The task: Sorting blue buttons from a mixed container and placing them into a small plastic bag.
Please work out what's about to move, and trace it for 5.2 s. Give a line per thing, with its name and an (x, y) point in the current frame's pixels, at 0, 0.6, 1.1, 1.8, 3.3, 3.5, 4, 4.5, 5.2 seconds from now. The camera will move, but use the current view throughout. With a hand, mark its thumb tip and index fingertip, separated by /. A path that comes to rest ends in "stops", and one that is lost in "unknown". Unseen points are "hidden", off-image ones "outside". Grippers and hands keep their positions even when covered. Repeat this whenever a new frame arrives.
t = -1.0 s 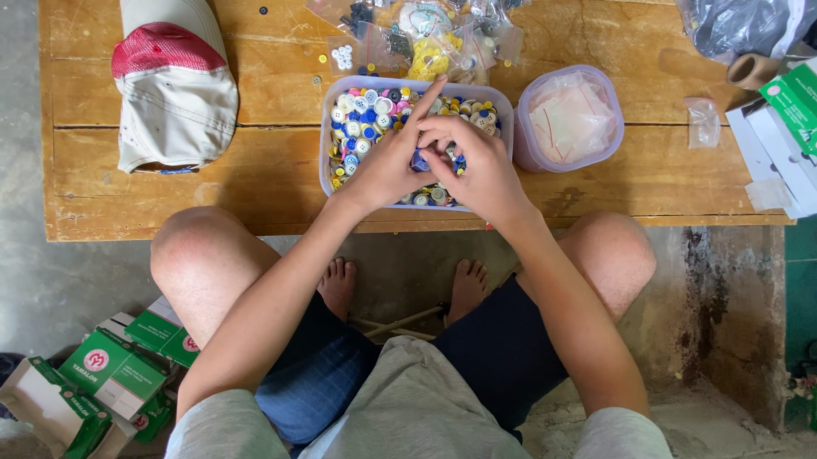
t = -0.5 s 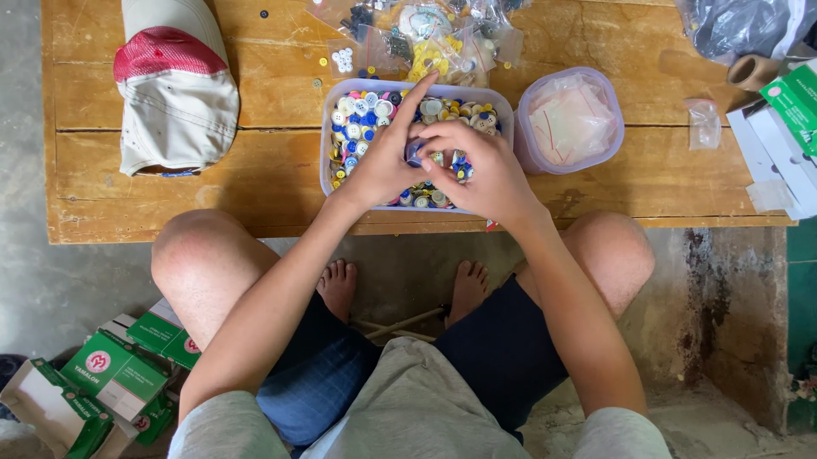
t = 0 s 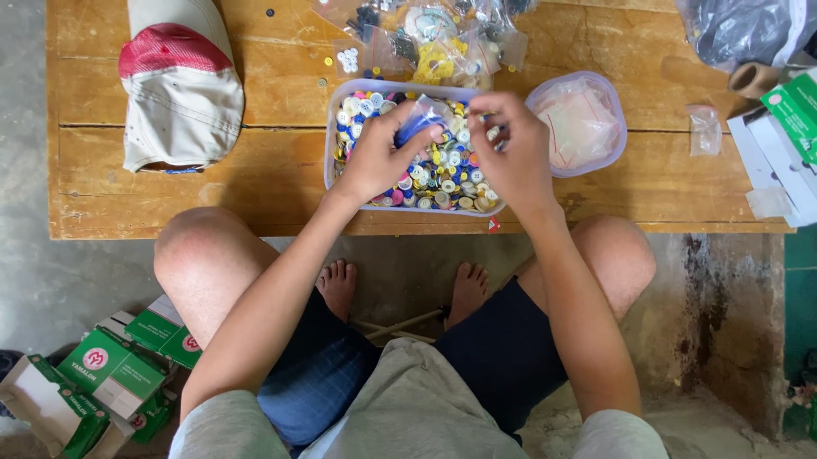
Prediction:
small plastic bag of blue buttons: (420, 124) (382, 103) (383, 104) (406, 136) (412, 160) (413, 159) (431, 160) (415, 146) (404, 132)
left hand: (437, 131)/(440, 120) (401, 87)/(393, 81) (382, 87)/(378, 67) (420, 148)/(410, 130) (407, 175)/(427, 154) (413, 171)/(429, 155) (416, 168)/(429, 155) (425, 155)/(433, 146) (435, 132)/(433, 122)
right hand: (473, 119)/(471, 106) (453, 156)/(434, 135) (439, 154)/(432, 141) (435, 157)/(428, 152) (452, 154)/(452, 147) (454, 155)/(445, 149) (451, 164)/(450, 150) (450, 147)/(445, 137) (444, 140)/(440, 124)

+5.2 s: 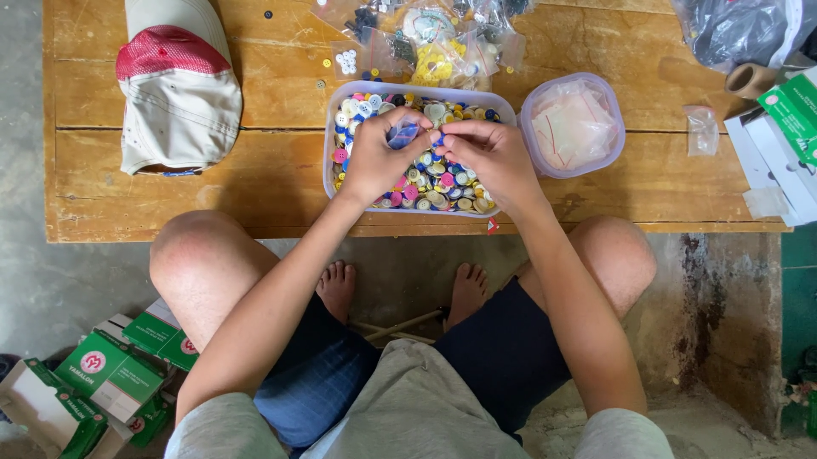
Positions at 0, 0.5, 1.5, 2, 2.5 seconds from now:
right hand: (443, 142)/(439, 126) (447, 156)/(435, 152) (435, 162)/(433, 156) (441, 140)/(441, 129) (456, 136)/(451, 136)

